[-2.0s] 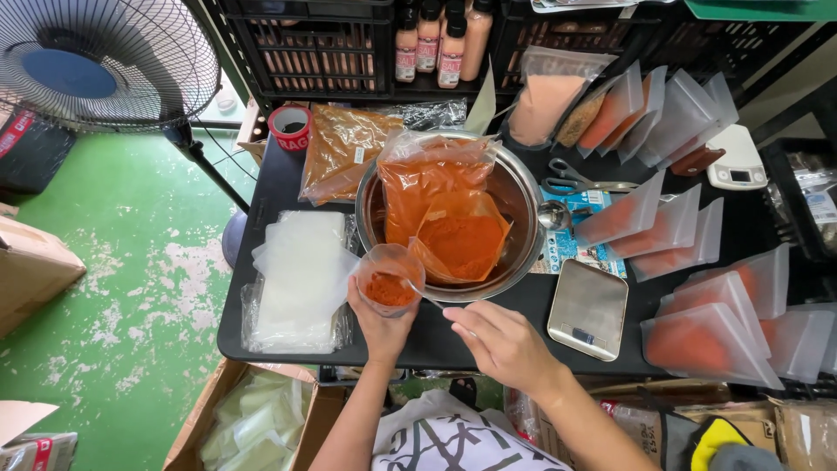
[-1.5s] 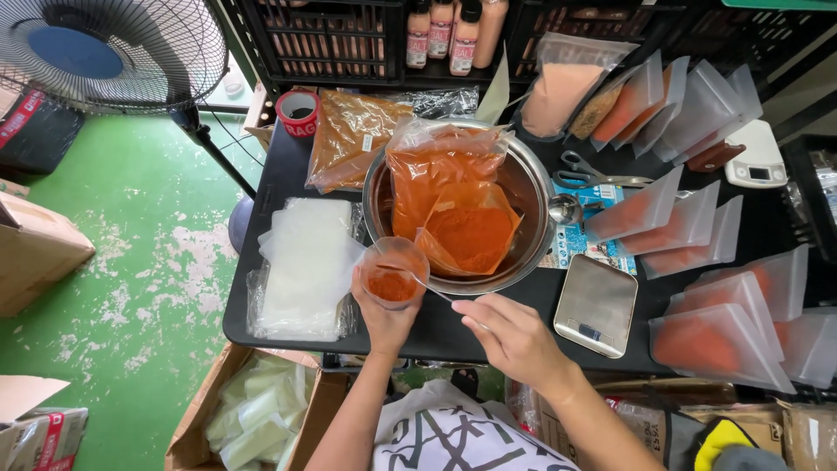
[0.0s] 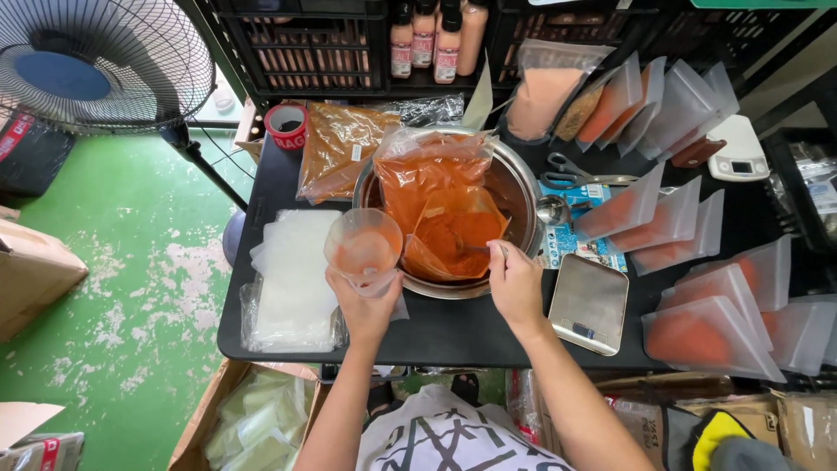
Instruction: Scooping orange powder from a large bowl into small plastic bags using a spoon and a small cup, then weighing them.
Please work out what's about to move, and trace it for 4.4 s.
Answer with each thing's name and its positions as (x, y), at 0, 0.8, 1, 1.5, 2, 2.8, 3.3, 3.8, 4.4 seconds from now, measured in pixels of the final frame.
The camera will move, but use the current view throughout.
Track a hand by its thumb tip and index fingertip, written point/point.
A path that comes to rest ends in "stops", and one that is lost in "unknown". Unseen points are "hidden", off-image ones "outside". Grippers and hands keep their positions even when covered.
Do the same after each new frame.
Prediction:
metal spoon: (487, 249) (524, 237) (521, 228) (451, 275) (499, 236) (498, 253) (510, 237) (439, 282) (479, 258)
clear plastic funnel cup: (364, 246) (402, 249) (415, 248) (392, 265) (385, 258) (388, 258) (407, 254) (387, 272) (388, 278)
small frosted zip pouch: (390, 301) (348, 321) (352, 316) hidden hidden hidden (357, 319) hidden hidden
left hand: (400, 279)/(339, 252) (411, 287)/(366, 243) (421, 289)/(381, 240) (420, 287)/(362, 258) (411, 284)/(352, 263) (409, 286)/(354, 260) (417, 286)/(368, 250) (412, 287)/(356, 262) (413, 295)/(355, 269)
right hand: (494, 244)/(487, 242) (582, 236)/(564, 235) (580, 225)/(560, 221) (492, 306)/(482, 288) (543, 246)/(525, 242) (544, 253)/(528, 250) (569, 238)/(551, 233) (475, 300)/(459, 290) (527, 296)/(509, 287)

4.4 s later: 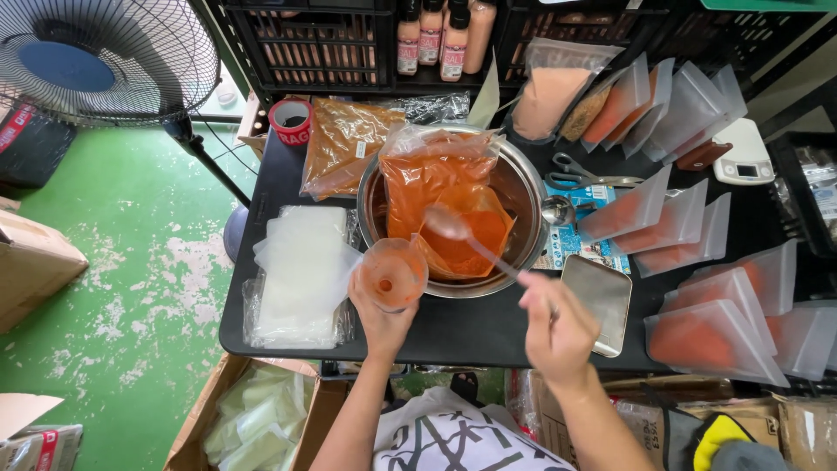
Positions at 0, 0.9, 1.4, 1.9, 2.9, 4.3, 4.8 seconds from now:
metal spoon: (487, 254) (509, 250) (498, 252) (580, 306) (760, 305) (511, 236) (477, 250)
clear plastic funnel cup: (392, 273) (399, 256) (409, 265) (497, 292) (693, 257) stops
left hand: (417, 291)/(360, 264) (417, 286)/(366, 253) (423, 293)/(371, 256) (510, 327)/(476, 267) (665, 301)/(646, 210) (532, 349)/(539, 313) (509, 352)/(513, 344)
right hand: (534, 292)/(516, 283) (561, 252)/(545, 249) (560, 250)/(540, 245) (639, 331)/(617, 321) (778, 340)/(765, 325) (530, 242)/(521, 236) (509, 251)/(497, 251)

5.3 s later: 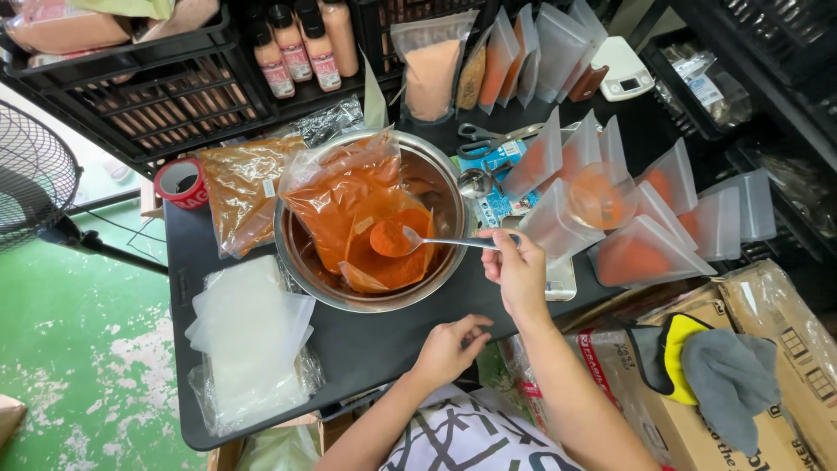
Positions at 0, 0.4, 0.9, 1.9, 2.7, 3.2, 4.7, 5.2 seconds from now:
metal spoon: (445, 242) (542, 210) (658, 216) (672, 205) (664, 216) (670, 214) (681, 215) (680, 215)
clear plastic funnel cup: (599, 198) (599, 198) (606, 191) (612, 176) (610, 182) stops
left hand: (484, 338)/(491, 326) (523, 280)/(505, 286) (595, 230)/(583, 145) (597, 215)/(584, 124) (596, 218)/(586, 127) stops
right hand: (499, 235)/(481, 233) (617, 213)/(599, 208) (717, 234)/(696, 227) (741, 226)/(716, 217) (736, 232)/(709, 224) (743, 232)/(714, 225) (757, 239)/(729, 230) (757, 242)/(730, 231)

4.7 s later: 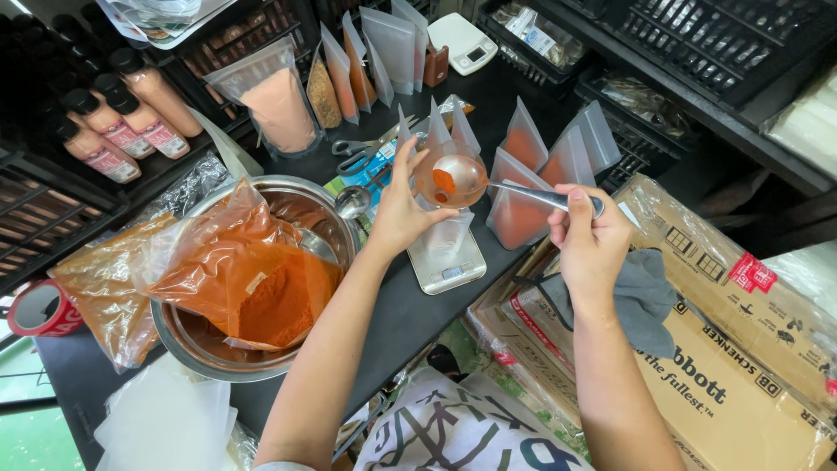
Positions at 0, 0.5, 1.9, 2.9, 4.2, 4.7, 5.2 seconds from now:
metal spoon: (513, 188) (514, 188) (286, 314) (578, 211) (505, 207) (525, 214) (525, 204)
clear plastic funnel cup: (450, 178) (450, 177) (163, 339) (214, 342) stops
small frosted zip pouch: (442, 233) (442, 233) (442, 233) (444, 216) (470, 227) (477, 223) (441, 235)
left hand: (459, 213)/(415, 132) (456, 212)/(411, 131) (206, 345)/(95, 359) (446, 201)/(430, 217) (466, 215)/(460, 219) (467, 211)/(461, 219) (425, 206)/(425, 209)
right hand: (578, 190)/(555, 190) (581, 192)/(558, 190) (318, 322)/(305, 319) (654, 224)/(636, 225) (512, 191)/(502, 201) (552, 204)/(540, 207) (597, 196)/(578, 201)

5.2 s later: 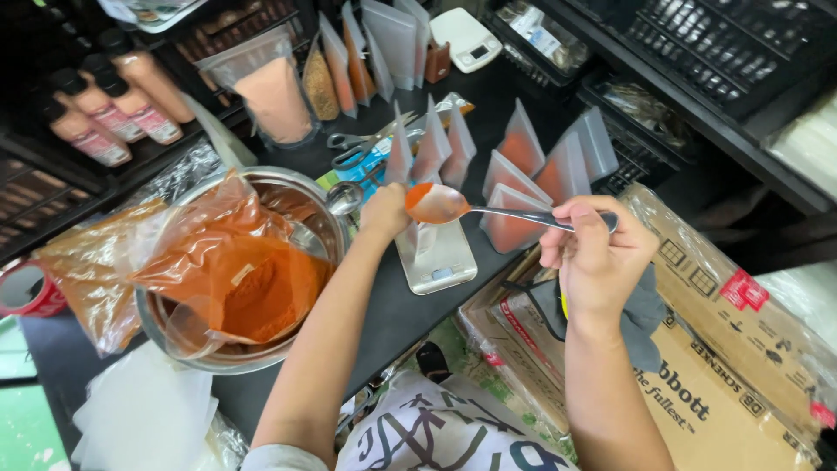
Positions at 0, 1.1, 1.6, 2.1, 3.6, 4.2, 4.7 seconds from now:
metal spoon: (504, 212) (283, 297) (435, 222) hidden hidden hidden hidden
small frosted zip pouch: (426, 235) (415, 220) (415, 220) (415, 220) (415, 241) (522, 226) (523, 237)
left hand: (413, 205)/(414, 208) (325, 309)/(315, 297) (383, 221)/(383, 221) (416, 242)/(398, 231) (385, 197)/(392, 193) (396, 229)/(411, 225) (405, 241)/(419, 243)
right hand: (576, 209)/(557, 213) (362, 290)/(359, 295) (509, 226)/(490, 224) (357, 232)/(347, 214) (459, 217)/(468, 224) (550, 222)/(554, 225) (567, 223)/(563, 231)

